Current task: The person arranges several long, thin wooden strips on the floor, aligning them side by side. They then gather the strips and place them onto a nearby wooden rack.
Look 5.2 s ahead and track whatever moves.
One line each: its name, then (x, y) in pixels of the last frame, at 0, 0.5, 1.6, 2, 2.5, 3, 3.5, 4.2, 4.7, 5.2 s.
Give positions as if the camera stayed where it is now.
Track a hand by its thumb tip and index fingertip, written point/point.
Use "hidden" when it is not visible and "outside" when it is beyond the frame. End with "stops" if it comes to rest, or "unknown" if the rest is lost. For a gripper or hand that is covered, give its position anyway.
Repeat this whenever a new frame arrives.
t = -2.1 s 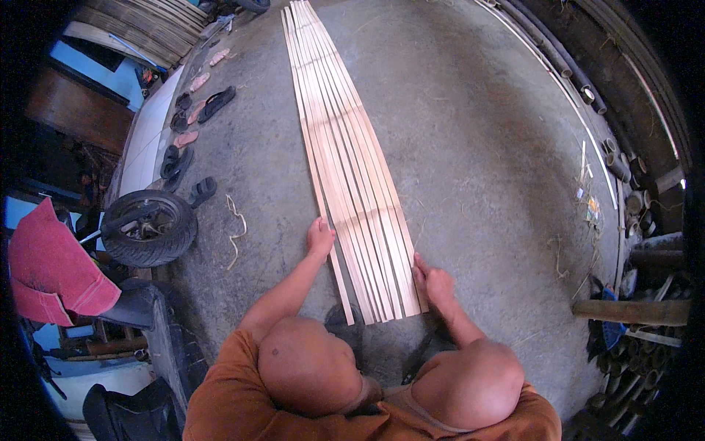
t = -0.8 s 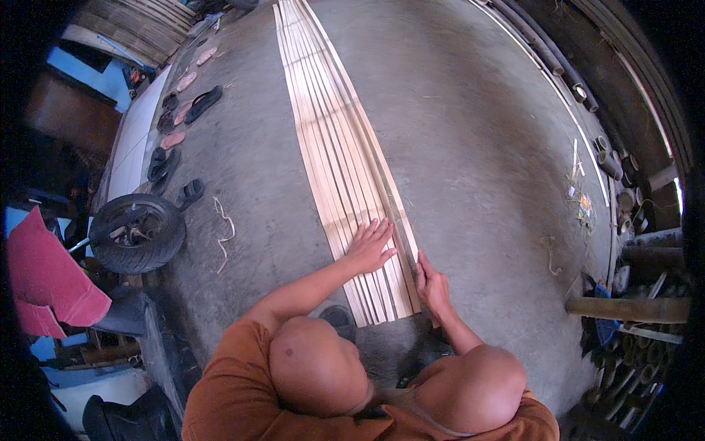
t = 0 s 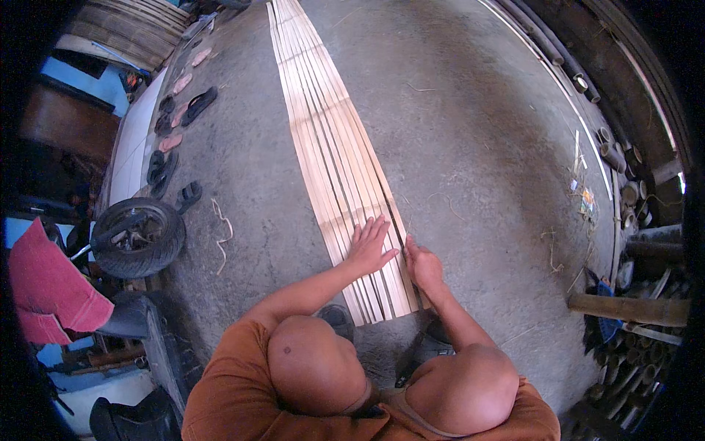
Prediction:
long thin wooden strip: (377, 160) (375, 164) (371, 152) (400, 142) (424, 135) (433, 133) (430, 126) (430, 126) (426, 130) (412, 131)
long thin wooden strip: (369, 160) (369, 160) (369, 160) (369, 160) (369, 160) (369, 160) (362, 150) (438, 109) (437, 116) (437, 116)
left hand: (397, 252)/(387, 222) (393, 251)/(388, 223) (335, 237)/(315, 222) (338, 240)/(322, 227) stops
right hand: (408, 252)/(410, 238) (405, 258)/(410, 238) (412, 251)/(418, 242) (432, 243)/(435, 231) (446, 237)/(450, 226) (450, 235)/(455, 226) (398, 265)/(407, 255) (516, 216)/(518, 206) (437, 246)/(449, 239) (429, 245)/(435, 232)

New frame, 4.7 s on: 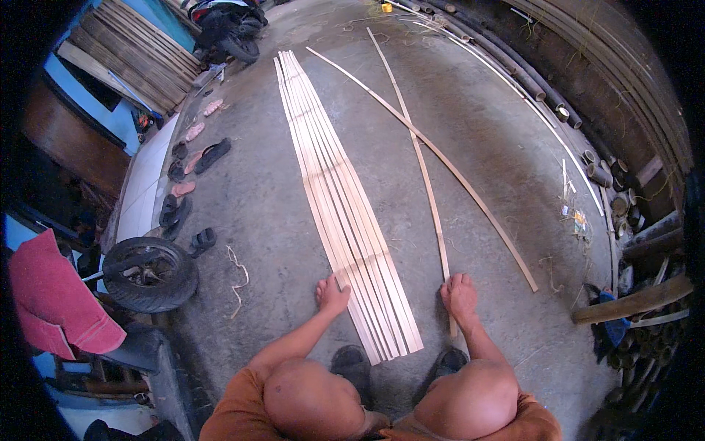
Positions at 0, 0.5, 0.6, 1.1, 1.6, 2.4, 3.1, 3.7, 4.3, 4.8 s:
long thin wooden strip: (426, 180) (415, 182) (415, 181) (412, 189) stops
long thin wooden strip: (367, 205) (367, 205) (367, 205) (367, 205) (367, 205) (385, 175) (396, 191) stops
long thin wooden strip: (360, 205) (360, 205) (360, 205) (360, 205) (360, 205) (360, 205) (357, 203) (360, 187) (435, 165) (426, 177)
right hand: (443, 285)/(453, 277) (435, 284)/(440, 272) (436, 283)/(440, 271) (493, 257)/(503, 247) (504, 257)/(509, 250) (420, 281)/(424, 268) (393, 307)/(400, 293) (414, 286)/(420, 275) (485, 251)/(492, 239) (387, 307)/(398, 302)

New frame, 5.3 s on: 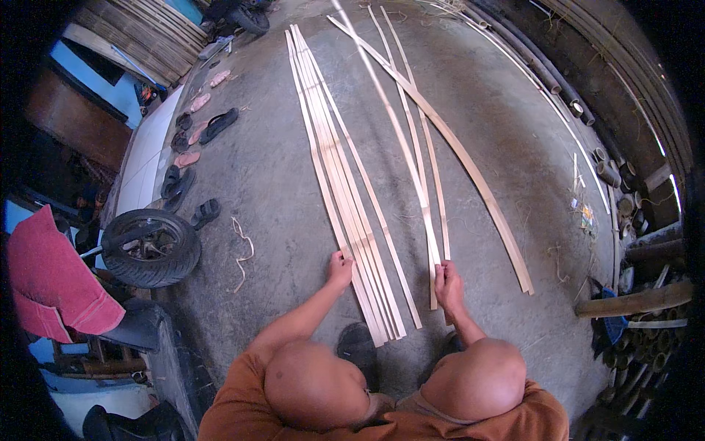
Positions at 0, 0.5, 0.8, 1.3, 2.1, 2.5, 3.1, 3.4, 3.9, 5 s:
long thin wooden strip: (407, 152) (429, 167) (423, 172) stops
long thin wooden strip: (367, 182) (367, 182) (368, 196) (453, 143) stops
long thin wooden strip: (350, 185) (350, 185) (350, 185) (350, 185) (370, 179) (409, 158) (423, 177) stops
long thin wooden strip: (344, 185) (344, 185) (344, 185) (344, 185) (344, 185) (344, 185) (341, 198) (347, 204) stops
long thin wooden strip: (323, 186) (320, 191) (321, 197) (319, 188) (320, 190) (319, 188) (324, 202) (326, 207) stops
left hand: (349, 258)/(342, 252) (347, 259)/(340, 252) (351, 259)/(343, 252) (350, 261)/(342, 254) (358, 266)/(345, 257) (363, 268)/(343, 255) (363, 268)/(341, 252) (362, 269)/(342, 254) (367, 271)/(345, 255) (369, 271)/(345, 255)
right hand: (438, 264)/(441, 261) (424, 270)/(432, 257) (408, 282)/(414, 270) (511, 231)/(514, 222) (412, 272)/(418, 269) (437, 262)/(441, 260) (393, 291)/(398, 276) (388, 295)/(395, 280) stops

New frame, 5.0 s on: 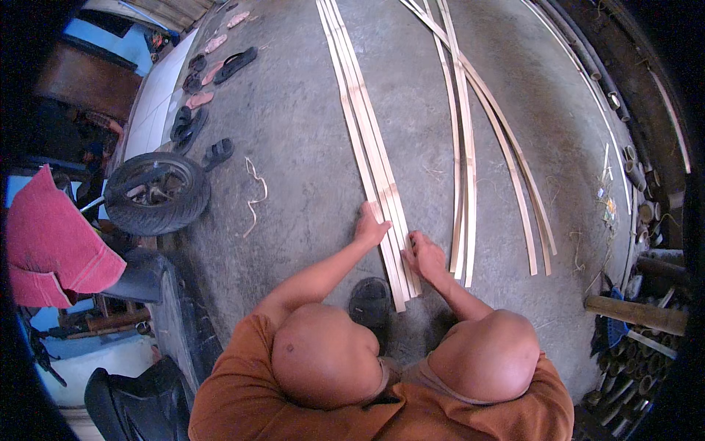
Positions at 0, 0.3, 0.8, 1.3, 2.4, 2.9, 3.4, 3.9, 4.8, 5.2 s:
left hand: (391, 224)/(367, 203) (390, 224)/(366, 203) (376, 213)/(363, 198) (380, 207)/(366, 193) (392, 227)/(381, 200) (392, 231)/(378, 202) (389, 228)/(379, 201) (383, 227)/(378, 205) (384, 230)/(385, 213) (392, 228)/(387, 208)
right hand: (406, 251)/(413, 237) (405, 251)/(413, 237) (411, 248)/(418, 237) (400, 257)/(407, 245) (402, 257)/(406, 242) (403, 256)/(410, 240) (398, 259)/(401, 240) (397, 253)/(396, 236) (396, 252)/(399, 237) (406, 240)/(414, 228)

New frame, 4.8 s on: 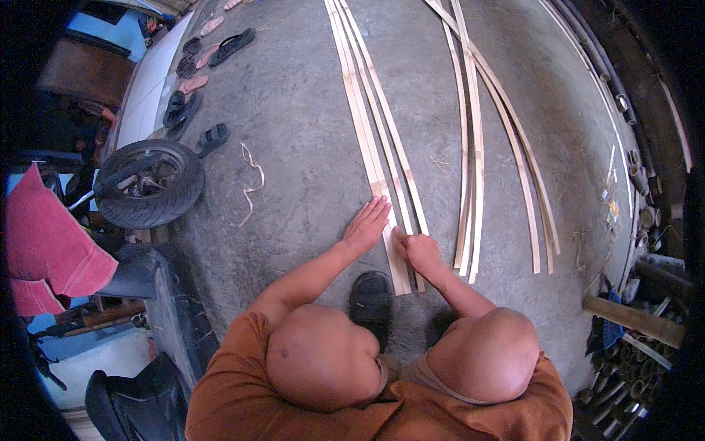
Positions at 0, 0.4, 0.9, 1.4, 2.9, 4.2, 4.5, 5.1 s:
long thin wooden strip: (399, 143) (399, 137) (412, 127) (412, 127) (406, 128) (393, 136) stops
long thin wooden strip: (386, 143) (387, 138) (395, 128) (396, 127) (381, 132) stops
left hand: (387, 222)/(388, 204) (395, 220)/(390, 199) (394, 221)/(389, 196) (393, 221)/(388, 196) (396, 224)/(388, 196) (391, 218)/(387, 188) (391, 221)/(386, 193) (391, 223)/(390, 200)
right hand: (398, 245)/(401, 229) (410, 234)/(418, 221) (431, 225)/(435, 208) (421, 229)/(429, 214) (422, 230)/(431, 217) (404, 232)/(402, 216) (400, 233)/(398, 217) (398, 235)/(399, 214)

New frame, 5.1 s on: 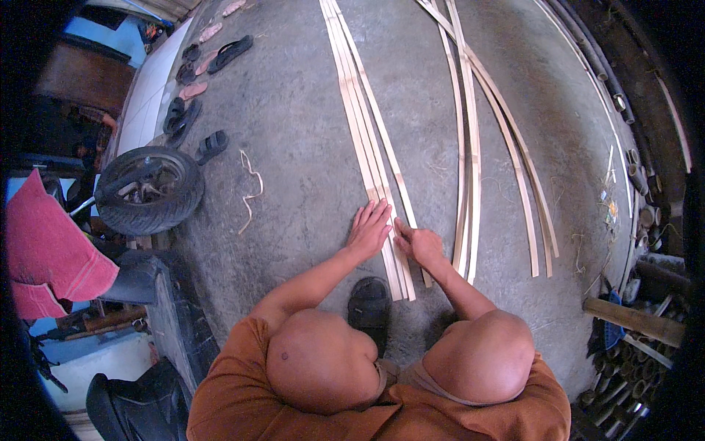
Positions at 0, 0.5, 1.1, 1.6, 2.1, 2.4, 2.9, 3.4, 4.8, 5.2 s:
long thin wooden strip: (476, 135) (476, 135) (476, 135) (476, 135) (476, 135) (476, 135) (476, 135) (476, 135) (495, 139) (452, 122)
long thin wooden strip: (389, 146) (389, 146) (389, 146) (389, 146) (389, 146) (389, 146) (386, 141) (376, 140) (371, 129) (371, 129)
left hand: (389, 228)/(388, 206) (389, 229)/(386, 206) (361, 198)/(355, 186) (369, 202)/(361, 188) (374, 219)/(362, 201) (375, 219)/(363, 201) (389, 226)/(382, 202) (394, 230)/(383, 204) (390, 238)/(390, 217) (397, 232)/(390, 212)
right hand: (396, 240)/(397, 220) (399, 236)/(407, 218) (374, 235)/(377, 219) (401, 248)/(404, 235) (399, 250)/(400, 232) (399, 249)/(399, 233) (413, 235)/(423, 217) (402, 246)/(404, 226) (470, 228)/(481, 227) (435, 241)/(434, 241)

